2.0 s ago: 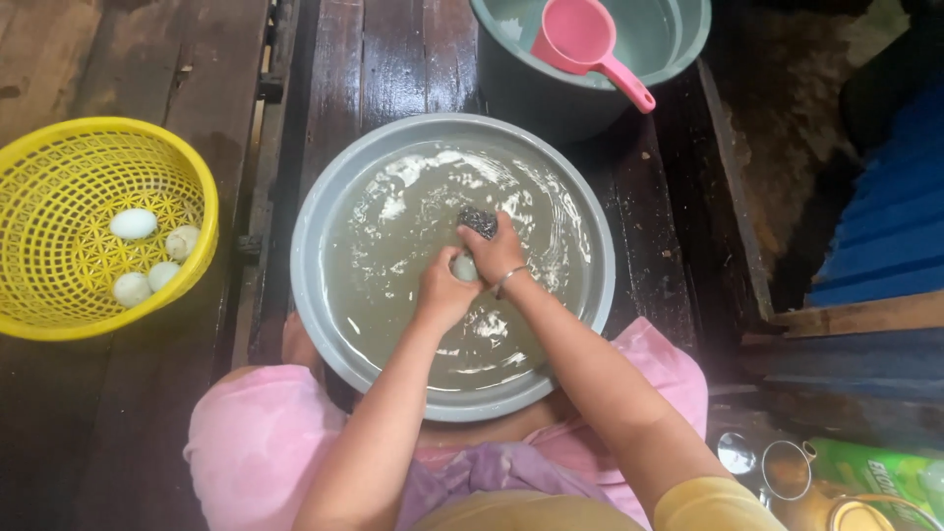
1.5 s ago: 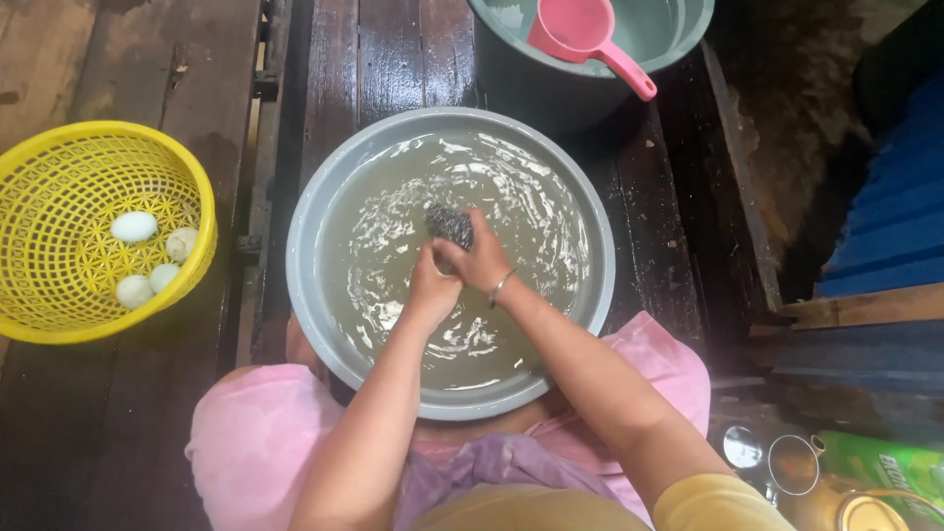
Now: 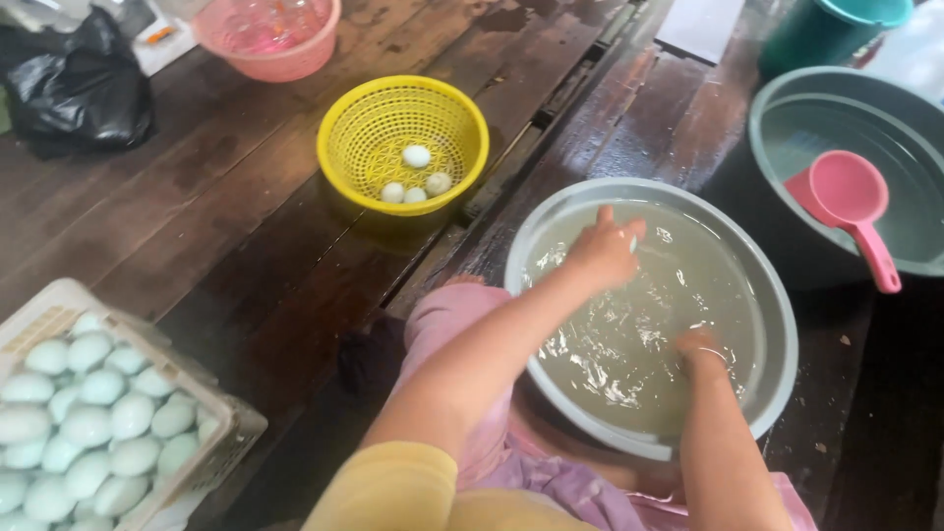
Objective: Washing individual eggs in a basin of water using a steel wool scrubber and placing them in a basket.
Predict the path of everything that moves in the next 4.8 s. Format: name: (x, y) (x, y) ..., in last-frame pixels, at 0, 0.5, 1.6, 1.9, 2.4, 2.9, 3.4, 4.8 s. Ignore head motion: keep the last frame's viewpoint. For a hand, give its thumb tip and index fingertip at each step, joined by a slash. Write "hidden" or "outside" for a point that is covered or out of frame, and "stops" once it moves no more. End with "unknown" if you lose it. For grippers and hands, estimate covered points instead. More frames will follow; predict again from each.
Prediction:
steel wool scrubber: hidden hidden hidden (698, 325) (703, 279) (717, 289) (703, 247) (710, 254)
pale green egg: (631, 243) (303, 265) outside hidden hidden hidden hidden hidden
pale green egg: hidden hidden hidden hidden (671, 288) (647, 272) (669, 278) (659, 277)
left hand: (631, 258)/(640, 238) (319, 277)/(308, 251) (29, 460)/outside (132, 351)/(80, 343) (668, 243)/(656, 254) (648, 247)/(652, 261) (668, 244)/(680, 263) (656, 250)/(665, 259)
right hand: (685, 334)/(686, 341) (691, 337)/(722, 332) (711, 349)/(715, 344) (689, 334)/(709, 323) (715, 263)/(684, 275) (692, 292)/(719, 291) (682, 242)/(715, 250) (689, 255)/(709, 258)

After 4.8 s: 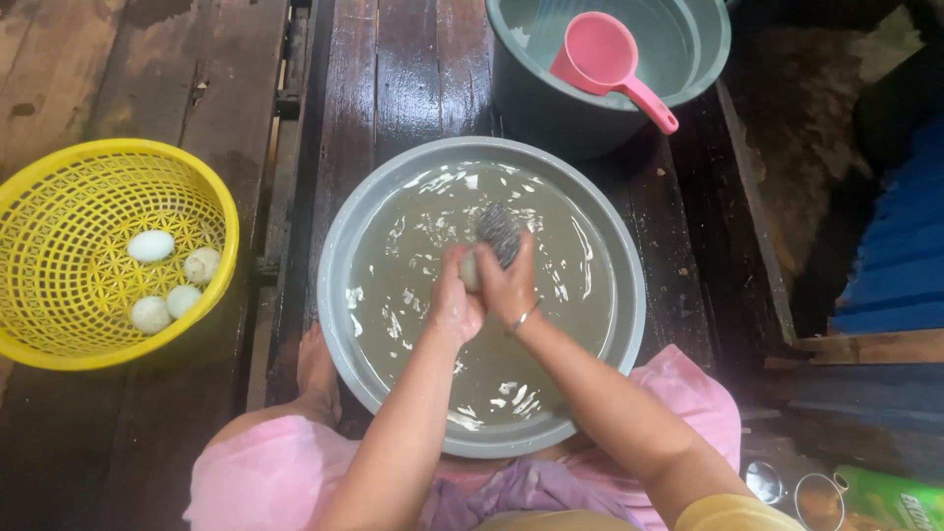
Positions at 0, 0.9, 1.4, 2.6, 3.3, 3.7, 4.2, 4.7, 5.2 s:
steel wool scrubber: (497, 233) (499, 221) (474, 250) (512, 260) (510, 236) (508, 241) (497, 243) (505, 235) (490, 254)
pale green egg: (470, 270) (473, 275) hidden (507, 295) (487, 285) (480, 278) stops
left hand: (453, 245)/(468, 249) (455, 247)/(473, 251) (446, 241)/(469, 245) (493, 275)/(504, 270) (473, 256)/(494, 258) (464, 251)/(478, 252) (463, 243)/(480, 258) (448, 246)/(472, 251) (454, 248)/(475, 264)
right hand: (478, 245)/(500, 235) (484, 227)/(503, 223) (456, 264)/(490, 236) (504, 271)/(518, 254) (492, 249)/(511, 240) (487, 256)/(508, 241) (486, 269)/(502, 236) (478, 236)/(510, 227) (474, 272)/(496, 252)

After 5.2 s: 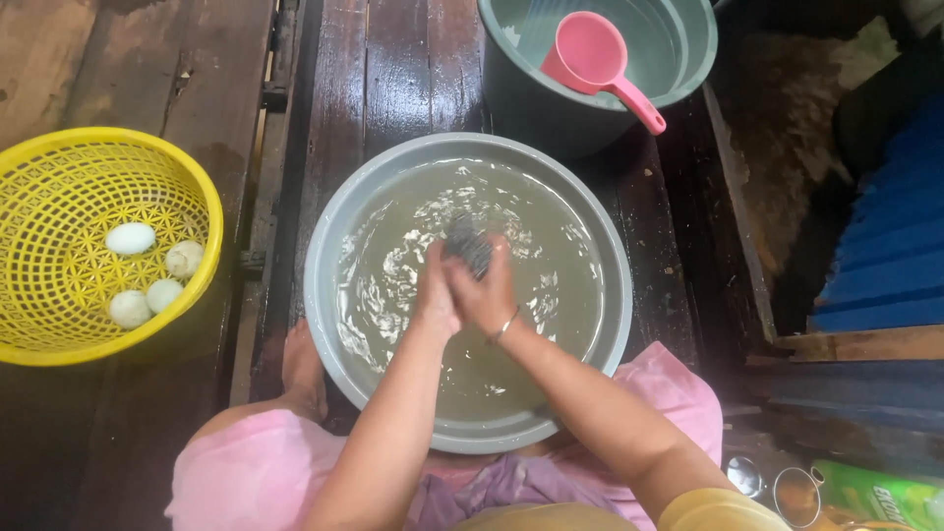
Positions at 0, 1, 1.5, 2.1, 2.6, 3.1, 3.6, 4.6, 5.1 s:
steel wool scrubber: (468, 243) (474, 231) (480, 228) (463, 245) (494, 223) (473, 245) (480, 236) (487, 229) (470, 246)
left hand: (433, 238)/(454, 255) (440, 238)/(452, 241) (439, 241)/(462, 247) (431, 242)/(455, 240) (461, 242)/(472, 252) (437, 236)/(455, 239) (458, 244)/(476, 253) (452, 240)/(462, 248) (437, 244)/(460, 252)
right hand: (452, 260)/(474, 242) (455, 250)/(491, 227) (462, 240)/(486, 225) (447, 263)/(477, 234) (484, 225)/(504, 217) (454, 263)/(482, 235) (477, 260)/(487, 229) (453, 247)/(485, 226) (451, 262)/(480, 242)

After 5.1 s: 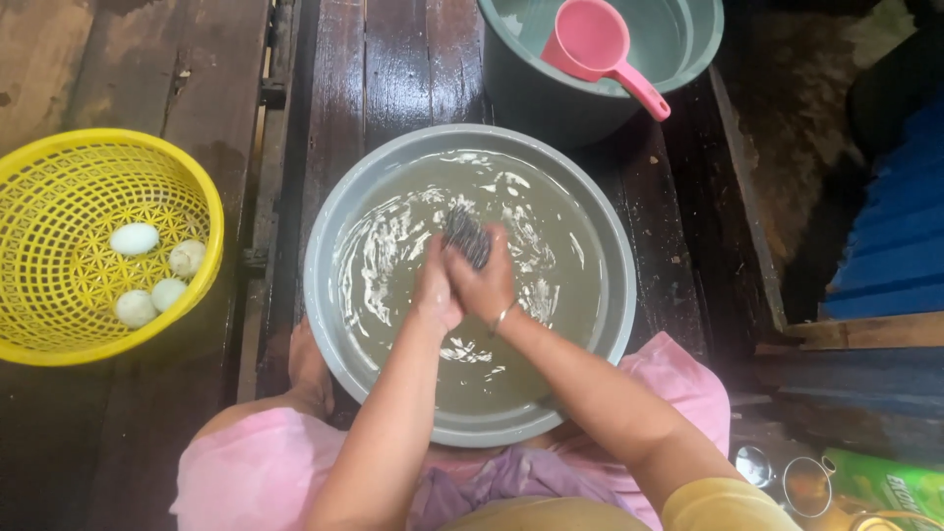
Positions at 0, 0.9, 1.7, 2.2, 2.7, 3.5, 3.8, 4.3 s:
steel wool scrubber: (466, 237) (492, 226) (477, 226) (490, 218) (474, 226) (475, 234) (464, 238) (486, 212)
left hand: (434, 236)/(457, 244) (455, 236)/(464, 245) (453, 229)/(471, 223) (456, 237)/(465, 246) (445, 232)/(461, 243) (432, 226)/(456, 233) (433, 233)/(461, 237) (437, 238)/(461, 241)
right hand: (448, 254)/(476, 233) (468, 235)/(503, 218) (475, 221)/(491, 212) (467, 227)/(501, 211) (460, 239)/(482, 221) (455, 247)/(481, 229) (447, 252)/(475, 228) (467, 222)/(486, 217)

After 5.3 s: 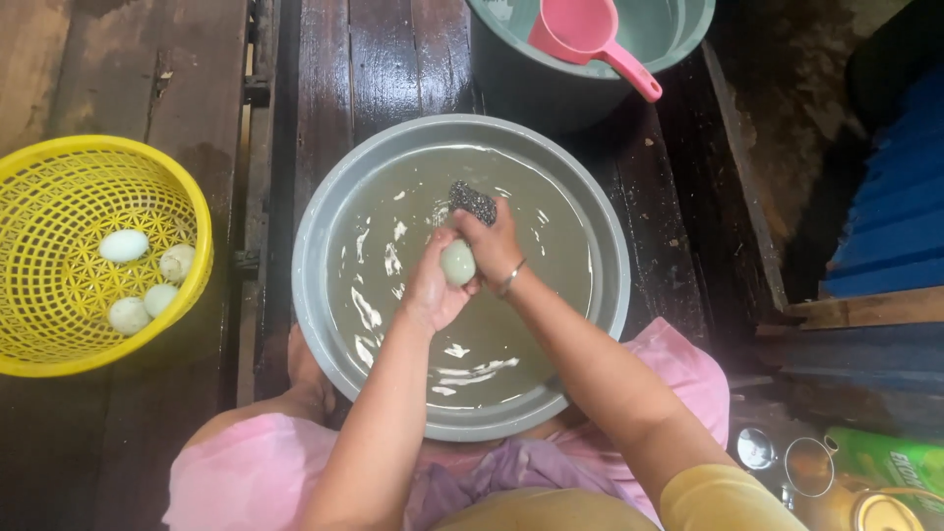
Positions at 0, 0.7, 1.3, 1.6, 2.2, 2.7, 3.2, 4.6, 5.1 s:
steel wool scrubber: (472, 202) (477, 206) (479, 221) (481, 219) (473, 202) (465, 216) (472, 211) (467, 205) (451, 235)
left hand: (445, 229)/(463, 234) (446, 225)/(454, 231) (437, 221)/(462, 232) (424, 218)/(447, 226) (439, 227)/(442, 226) (438, 221)/(449, 226) (443, 222)/(444, 225) (429, 223)/(453, 226) (424, 232)/(447, 236)
right hand: (462, 210)/(477, 206) (455, 212)/(495, 199) (479, 252)/(490, 215) (460, 235)/(483, 212) (457, 216)/(478, 199) (452, 227)/(476, 203) (452, 230)/(477, 200) (455, 217)/(481, 200) (430, 251)/(464, 219)

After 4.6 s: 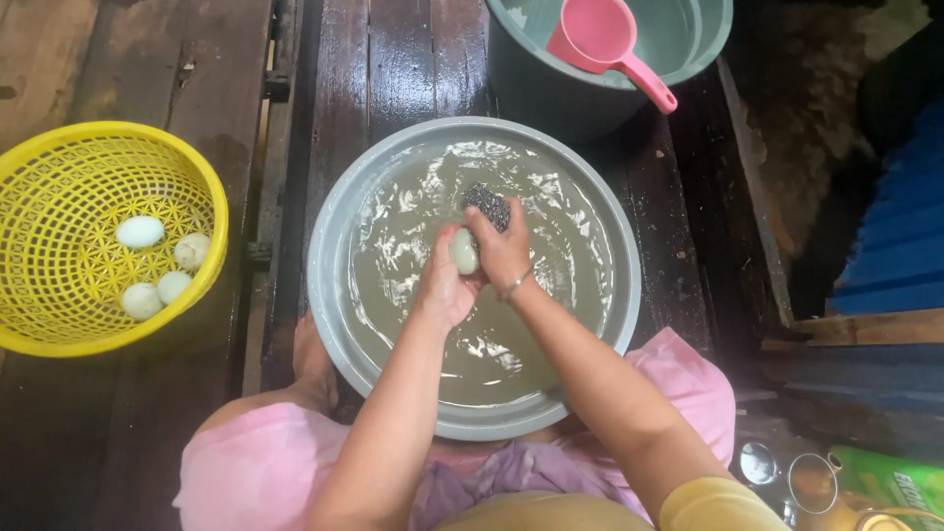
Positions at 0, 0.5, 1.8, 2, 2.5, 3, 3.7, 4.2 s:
steel wool scrubber: (485, 207) (469, 235) (476, 227) (498, 203) (477, 225) (493, 203) (503, 219) (496, 216)
right hand: (473, 218)/(499, 203) (447, 251)/(482, 220) (453, 246)/(487, 214) (482, 214)/(503, 203) (481, 217)/(510, 198) (471, 218)/(492, 201) (483, 232)/(511, 213) (477, 224)/(494, 218)

